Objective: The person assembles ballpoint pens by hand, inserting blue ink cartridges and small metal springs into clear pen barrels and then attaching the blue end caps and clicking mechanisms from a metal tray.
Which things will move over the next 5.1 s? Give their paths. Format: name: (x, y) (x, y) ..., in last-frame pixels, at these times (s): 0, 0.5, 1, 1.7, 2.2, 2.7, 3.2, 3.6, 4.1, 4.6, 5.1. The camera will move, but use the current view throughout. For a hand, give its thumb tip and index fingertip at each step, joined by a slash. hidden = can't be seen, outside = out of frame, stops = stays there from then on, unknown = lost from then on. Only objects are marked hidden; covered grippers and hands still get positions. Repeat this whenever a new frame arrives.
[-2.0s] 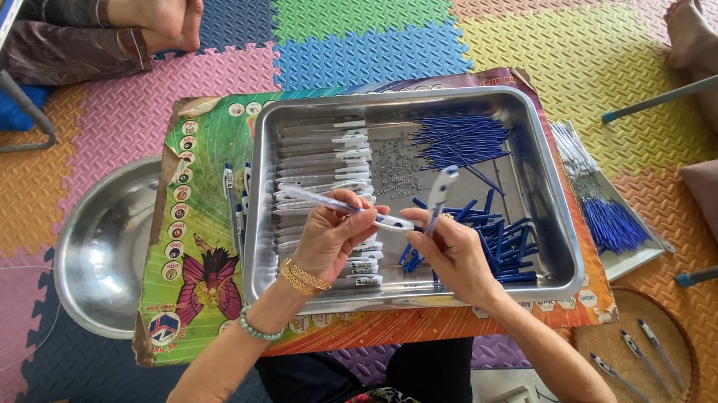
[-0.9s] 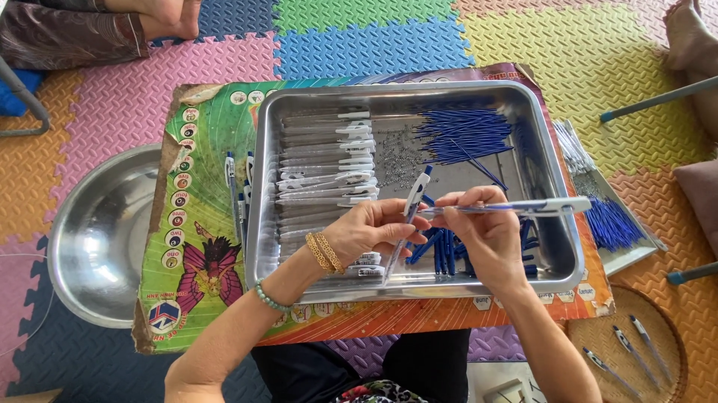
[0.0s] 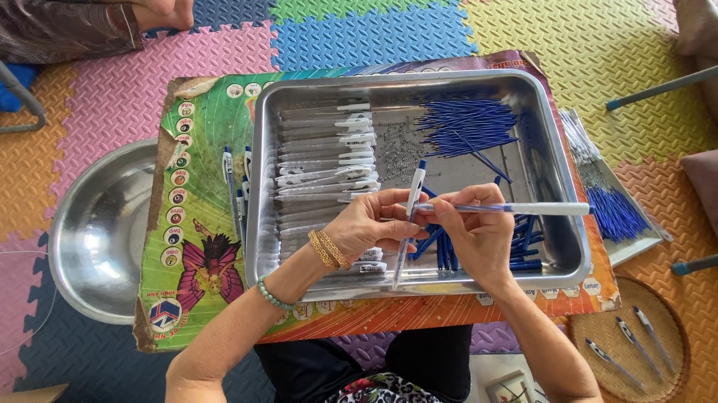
white and blue ballpoint pen: (507, 208) (445, 255) (425, 258) (456, 168) (464, 147) (505, 174) (491, 132) (502, 127) (509, 130) (462, 150) (469, 133)
clear pen barrel with white clip: (408, 224) (399, 217) (370, 221) (380, 227) (380, 232) (371, 234) (378, 195) (365, 140) (329, 151) (321, 165) (321, 165)
thin blue ink cartridge: hidden hidden hidden hidden hidden (430, 175) (440, 161) (464, 149) (475, 168) hidden hidden
left hand: (418, 231)/(427, 195) (409, 219)/(416, 190) (381, 224)/(391, 194) (392, 226)/(405, 207) (393, 232)/(406, 203) (385, 233)/(399, 197) (387, 202)/(405, 176) (380, 166)/(379, 164) (325, 156)/(335, 148) (235, 158)/(238, 134) (248, 201)/(235, 190)
right hand: (430, 204)/(439, 202) (409, 220)/(411, 225) (393, 227)/(386, 223) (433, 183)/(420, 172) (445, 164)/(437, 181) (494, 189)/(492, 203) (470, 137)/(460, 141) (484, 130)/(475, 134) (491, 135)/(491, 139) (471, 164)/(474, 156) (463, 146)/(475, 156)

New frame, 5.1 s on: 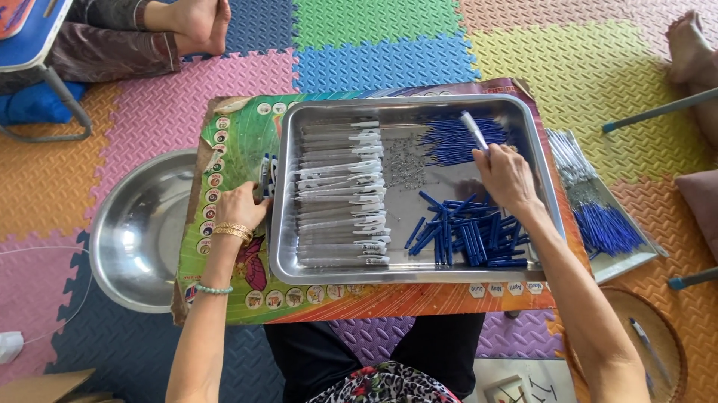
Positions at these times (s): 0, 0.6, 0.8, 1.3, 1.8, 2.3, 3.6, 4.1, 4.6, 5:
white and blue ballpoint pen: (480, 140) (457, 144) (469, 146) (398, 193) (475, 173) (470, 173) (482, 181) (458, 153) (559, 131) (504, 182)
clear pen barrel with white clip: (264, 181) (260, 200) (228, 204) (387, 161) (392, 182) (397, 195) (397, 206) (399, 224) (387, 219) (384, 217)
left hand: (271, 200)/(259, 190) (266, 202)/(261, 206) (213, 168)/(222, 157) (386, 159)/(392, 131) (397, 179)/(403, 153) (402, 193)/(412, 173) (407, 196)/(415, 179) (411, 221)/(427, 194) (400, 219)/(419, 192) (396, 218)/(415, 192)
right hand: (475, 152)/(486, 162) (449, 158)/(454, 173) (453, 163)/(451, 184) (389, 210)/(385, 234) (436, 163)/(427, 170) (421, 175)/(428, 170) (432, 171)/(428, 177) (436, 173)/(434, 187) (540, 142)/(530, 166) (498, 193)/(500, 194)

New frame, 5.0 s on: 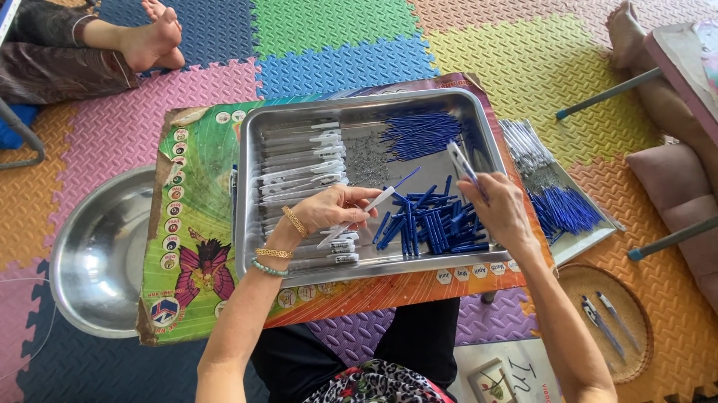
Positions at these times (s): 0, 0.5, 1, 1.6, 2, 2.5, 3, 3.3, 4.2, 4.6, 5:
white and blue ballpoint pen: (468, 174) (472, 130) (457, 138) (484, 139) (436, 159) (454, 178) (556, 400) outside (471, 330) (436, 228) (392, 227)
clear pen barrel with white clip: (356, 217) (345, 191) (346, 166) (362, 172) (306, 166) (304, 168) hidden hidden hidden hidden hidden
thin blue ink cartridge: (405, 178) (420, 166) (419, 160) (433, 161) (426, 166) (435, 174) stops
left hand: (369, 217)/(385, 190) (351, 195)/(364, 179) (349, 167)/(357, 164) (376, 178)/(381, 164) (318, 172)/(325, 158) (297, 185)/(303, 168) (456, 366)/(462, 366) (439, 381)/(438, 384) (410, 313)/(411, 300) (167, 313)/(174, 302) outside
right hand: (463, 185)/(466, 185) (456, 137)/(451, 143) (444, 144)/(437, 151) (470, 144)/(467, 146) (434, 171)/(437, 167) (452, 190)/(450, 179) (488, 375)/(476, 369) (482, 397)/(464, 396) (418, 316)/(412, 312) (429, 232)/(424, 228) (397, 239)/(395, 237)

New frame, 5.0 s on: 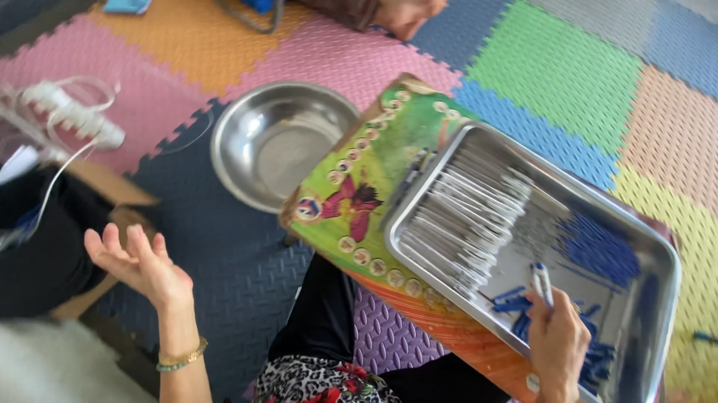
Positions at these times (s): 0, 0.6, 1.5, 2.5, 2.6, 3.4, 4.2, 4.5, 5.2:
white and blue ballpoint pen: (544, 287) (568, 283) (672, 376) (625, 344) (623, 342) (580, 355) outside (681, 337) outside
clear pen barrel with white clip: (408, 185) (408, 185) (474, 182) (526, 298) (526, 300) (515, 298) (511, 313) (510, 312) (507, 259)
blue pen clicker: hidden hidden hidden hidden hidden hidden (673, 324) (627, 356) hidden
thin blue ink cartridge: hidden hidden hidden hidden hidden hidden hidden (607, 306) (643, 299)
left hand: (138, 231)/(99, 231) (367, 188)/(369, 177) (468, 203)/(479, 192) (528, 305)/(549, 283) (531, 308)/(550, 284) (527, 306)/(539, 284) (519, 319)/(539, 305) (519, 317)/(539, 304) (512, 262)/(525, 263)
right hand: (541, 299)/(537, 296) (564, 295)/(559, 297) (647, 350)/(590, 322) (559, 300)/(562, 296) (557, 301)/(559, 297) (540, 301)/(543, 304) outside/(700, 326) (653, 343)/(628, 350) (709, 314)/(682, 307)

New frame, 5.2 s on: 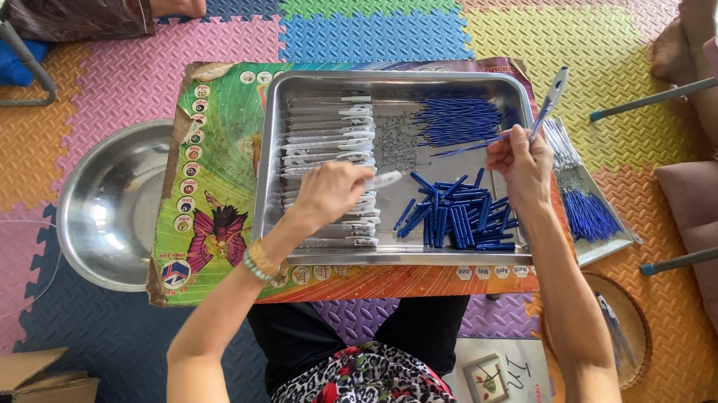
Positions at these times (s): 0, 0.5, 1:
white and blue ballpoint pen: (544, 112) (516, 109) (520, 107)
clear pen barrel with white clip: (359, 188) (361, 150) (330, 167)
left hand: (361, 189)/(374, 182) (365, 153)/(373, 149) (329, 193)/(338, 179)
right hand: (519, 127)/(501, 134) (502, 121)/(489, 128) (510, 118)/(495, 127)

